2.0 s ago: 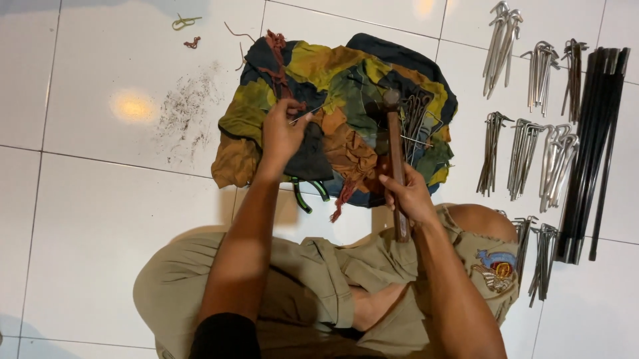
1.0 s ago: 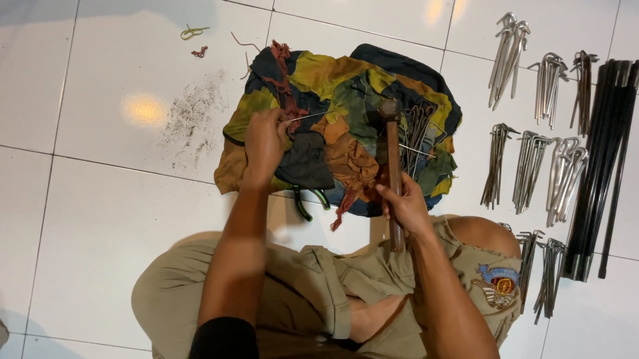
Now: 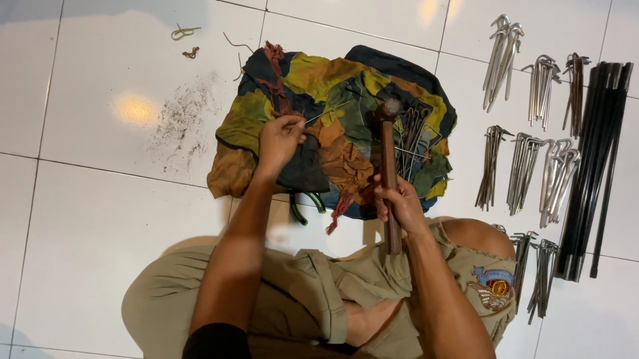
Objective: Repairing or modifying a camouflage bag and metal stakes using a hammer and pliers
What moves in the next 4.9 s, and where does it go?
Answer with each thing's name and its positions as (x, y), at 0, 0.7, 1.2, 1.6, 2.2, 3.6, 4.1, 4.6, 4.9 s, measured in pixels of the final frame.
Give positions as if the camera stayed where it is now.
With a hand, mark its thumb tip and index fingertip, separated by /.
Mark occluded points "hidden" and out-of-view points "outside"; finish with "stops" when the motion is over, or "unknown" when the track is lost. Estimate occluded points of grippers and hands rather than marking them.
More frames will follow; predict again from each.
wooden-handled hammer: (388, 162) (385, 160) (382, 142) (378, 138) (375, 140) (384, 147) (375, 142) (380, 135) (380, 138)
left hand: (302, 123)/(304, 120) (309, 124)/(303, 130) (308, 126)/(304, 131) (308, 125)/(305, 133) (309, 127)/(306, 135) (305, 120)/(307, 120) (313, 132)/(312, 136) stops
right hand: (376, 190)/(375, 179) (375, 191)/(373, 182) (378, 164)/(385, 159) (376, 163)/(385, 157) (370, 163)/(383, 164) (382, 163)/(384, 165) (374, 164)/(385, 148) (377, 162)/(391, 144) (376, 167)/(391, 148)

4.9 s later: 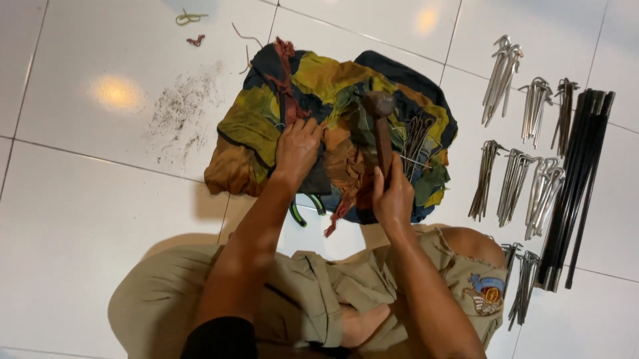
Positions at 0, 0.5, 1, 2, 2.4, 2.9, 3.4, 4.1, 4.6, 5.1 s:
left hand: (317, 132)/(316, 137) (318, 130)/(318, 135) (316, 132)/(314, 138) (317, 129)/(313, 132) (315, 130)/(313, 129) (314, 124)/(312, 127) (313, 124)/(311, 126) (313, 127)/(304, 116) (311, 125)/(304, 118) (308, 122)/(302, 123)
right hand: (377, 172)/(393, 154) (371, 166)/(387, 146) (377, 172)/(392, 156) (380, 175)/(393, 163) (381, 176)/(393, 163) (374, 176)/(387, 158) (371, 178)/(386, 160) (380, 172)/(394, 158) (374, 167)/(389, 154) (369, 166)/(380, 149)

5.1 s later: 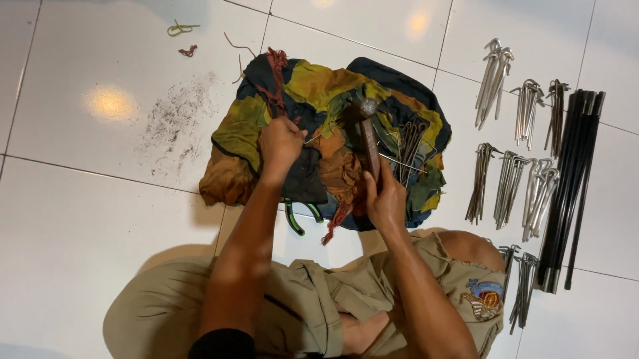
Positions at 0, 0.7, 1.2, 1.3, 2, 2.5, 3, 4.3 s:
wooden-handled hammer: (370, 150) (370, 152) (374, 151) (367, 151) (368, 148) (393, 159) (367, 156) (349, 162)
right hand: (365, 174)/(376, 156) (361, 176)/(378, 159) (363, 177)/(380, 158) (360, 177)/(375, 160) (360, 171)/(372, 152) (383, 178)/(395, 164) (362, 178)/(374, 163) (349, 186)/(358, 164)

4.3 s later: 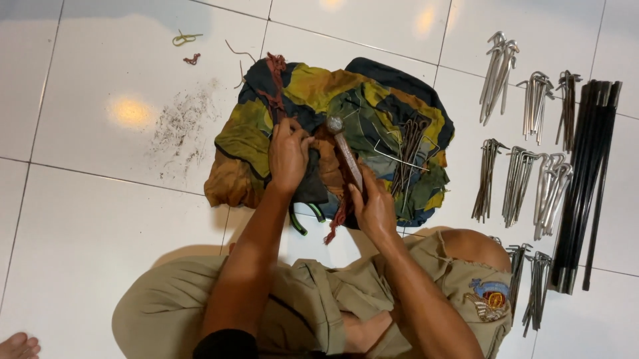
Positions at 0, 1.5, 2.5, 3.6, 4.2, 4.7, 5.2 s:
wooden-handled hammer: (348, 162) (374, 154) (370, 154) (358, 169) stops
thin metal stake: (316, 136) (319, 128) (317, 129) (309, 142) (338, 217) (348, 242) (283, 212)
left hand: (311, 130)/(304, 136) (302, 128)/(302, 131) (303, 127)/(302, 133) (285, 136)/(286, 141) (318, 206)/(323, 211) (336, 237)/(338, 232) (263, 187)/(264, 192)
right hand: (349, 185)/(358, 163) (368, 178)/(384, 160) (366, 179)/(378, 159) (375, 178)/(377, 173) (370, 229)/(367, 250) (369, 251)/(360, 257) (340, 205)/(341, 212)

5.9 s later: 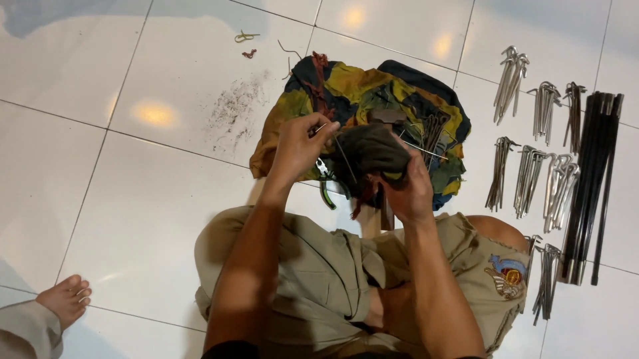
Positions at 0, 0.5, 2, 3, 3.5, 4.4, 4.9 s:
thin metal stake: (341, 152) (343, 150) (330, 148) (336, 152) (339, 159) (357, 179) (346, 172)
dark work glove: (371, 155) (343, 188) (343, 184) (393, 171) (342, 179) (358, 221) (346, 188)
left hand: (337, 124)/(336, 132) (334, 123)/(338, 132) (323, 118)/(330, 126) (311, 120)/(321, 127) (333, 134)/(338, 145) (349, 163)/(345, 175) (345, 158)/(343, 165)
right hand: (412, 153)/(390, 156) (354, 173)/(349, 165) (343, 183)/(351, 171) (451, 147)/(417, 164) (343, 173)/(345, 167) (368, 188)/(367, 192) (342, 182)/(340, 175)

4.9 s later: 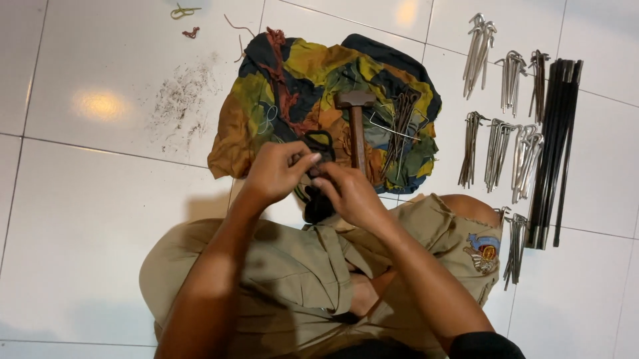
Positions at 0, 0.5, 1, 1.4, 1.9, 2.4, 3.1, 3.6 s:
bent silver stake: (393, 131) (380, 122) (397, 115) (443, 113) (427, 128) (416, 113) (417, 118) (417, 118)
thin metal stake: hidden hidden hidden hidden hidden hidden (411, 158) (320, 142)
left hand: (315, 155)/(314, 163) (299, 153)/(293, 143) (294, 160)/(288, 151) (290, 153)/(284, 145) (291, 158)/(286, 150) (291, 159)/(286, 151) (294, 156)/(289, 146) (300, 138)/(304, 157)
right hand: (314, 181)/(312, 173) (382, 136)/(388, 130) (389, 125)/(406, 123) (433, 117)/(430, 119) (416, 133)/(419, 140) (418, 124)/(427, 122) (409, 146)/(407, 148) (340, 145)/(342, 147)

